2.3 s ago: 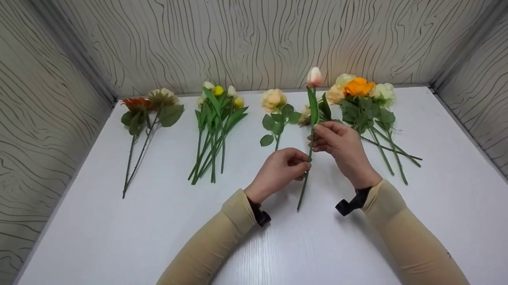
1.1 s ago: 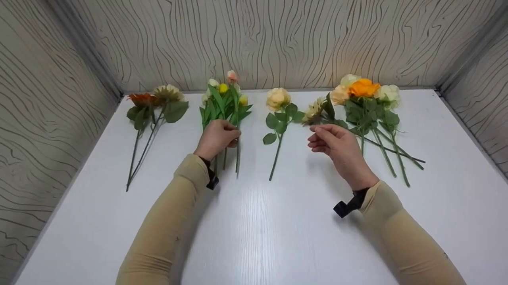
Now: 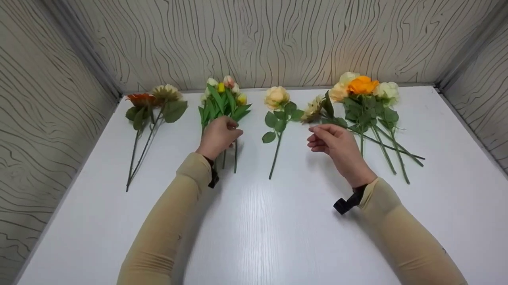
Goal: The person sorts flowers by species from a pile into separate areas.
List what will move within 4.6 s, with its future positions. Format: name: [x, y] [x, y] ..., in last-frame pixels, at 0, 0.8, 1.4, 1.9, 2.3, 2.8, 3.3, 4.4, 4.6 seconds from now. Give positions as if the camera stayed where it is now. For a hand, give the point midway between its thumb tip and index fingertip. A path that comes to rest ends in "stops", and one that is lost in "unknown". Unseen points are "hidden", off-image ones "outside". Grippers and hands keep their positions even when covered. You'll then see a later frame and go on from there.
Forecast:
orange rose: [362, 117] [362, 117] [362, 122] [371, 125] [381, 125] [364, 103] [329, 109] [311, 113] [294, 115]
left hand: [247, 136] [330, 167] [353, 190] [351, 190] [350, 189] [335, 165] [327, 162] [312, 157] [297, 152]
right hand: [317, 137] [373, 125] [369, 139] [377, 143] [388, 141] [367, 118] [331, 126] stops

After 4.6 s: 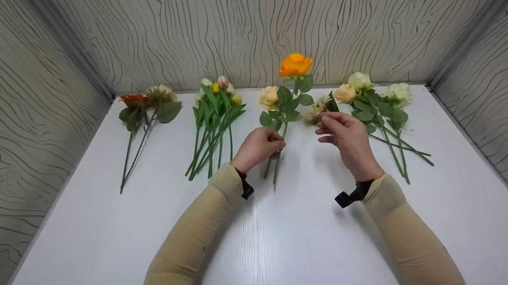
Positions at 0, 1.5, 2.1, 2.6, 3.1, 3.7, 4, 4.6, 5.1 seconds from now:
white rose: [380, 121] [380, 121] [380, 121] [378, 121] [380, 119] [358, 111] [332, 110] [323, 121] [312, 128]
left hand: [292, 151] [307, 149] [354, 179] [370, 201] [369, 202] [347, 169] [331, 165] [323, 176] [317, 163]
right hand: [327, 124] [343, 126] [386, 123] [387, 132] [394, 133] [365, 125] [336, 129] [329, 130] [318, 136]

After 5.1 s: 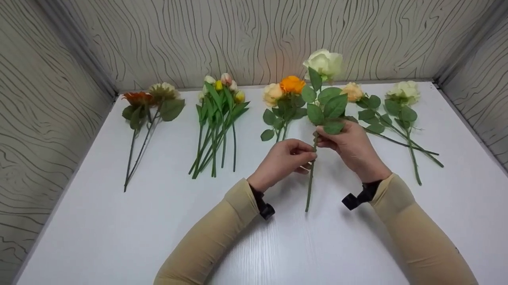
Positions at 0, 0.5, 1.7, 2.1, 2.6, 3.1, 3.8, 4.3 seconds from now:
white rose: [317, 127] [299, 115] [288, 120] stops
white rose: [407, 127] [407, 127] [407, 127] [407, 127] [407, 127] [407, 127] [409, 128] [408, 104]
left hand: [322, 162] [307, 146] [295, 146] [294, 144] [295, 134] [357, 159] [393, 196] [366, 167]
right hand: [323, 135] [330, 129] [329, 130] [329, 130] [340, 129] [412, 127] [414, 145] [404, 121]

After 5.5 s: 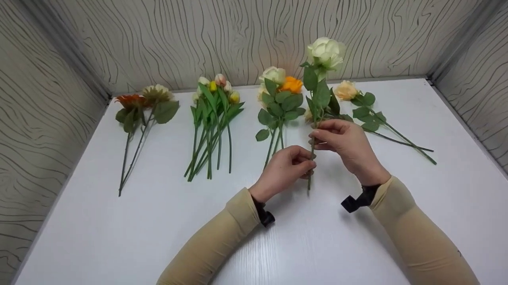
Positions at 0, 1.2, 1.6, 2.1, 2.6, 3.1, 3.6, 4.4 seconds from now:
white rose: [317, 113] [290, 124] stops
peach rose: [385, 122] [385, 122] [385, 122] [385, 122] [385, 122] [385, 122] [386, 124] [335, 102]
left hand: [321, 169] [285, 140] [286, 141] [288, 143] [290, 144] [343, 174] [362, 194] [319, 141]
right hand: [320, 138] [296, 139] [296, 131] [295, 132] [313, 133] [387, 123] [404, 140] [348, 131]

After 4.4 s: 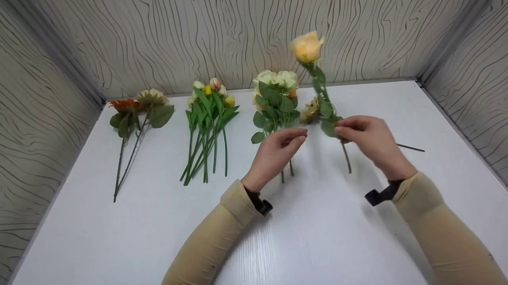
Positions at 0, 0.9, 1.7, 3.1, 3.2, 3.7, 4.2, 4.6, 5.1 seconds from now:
peach rose: [328, 105] [275, 110] [279, 112] [276, 117] stops
cream sunflower: [349, 127] [349, 127] [349, 127] [349, 127] [349, 127] [349, 127] [359, 128] [363, 126] [324, 115]
left hand: [313, 143] [285, 128] [286, 128] [280, 129] [290, 131] [358, 188] [359, 196] [352, 184] [325, 140]
right hand: [341, 133] [295, 171] [311, 150] [371, 130] [382, 129] [384, 145] [387, 147] [389, 147] [340, 149]

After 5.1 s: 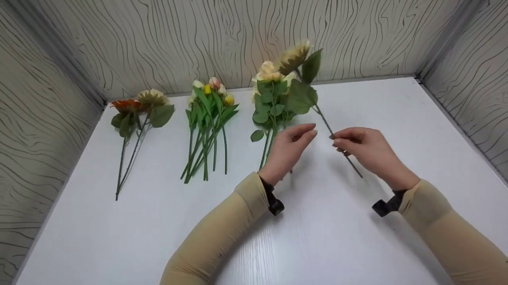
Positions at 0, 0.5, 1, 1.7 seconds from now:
cream sunflower: [319, 112] [283, 116] [259, 113] [139, 132]
left hand: [322, 137] [295, 130] [271, 130] [152, 142]
right hand: [338, 146] [305, 161] [298, 169] [307, 158]

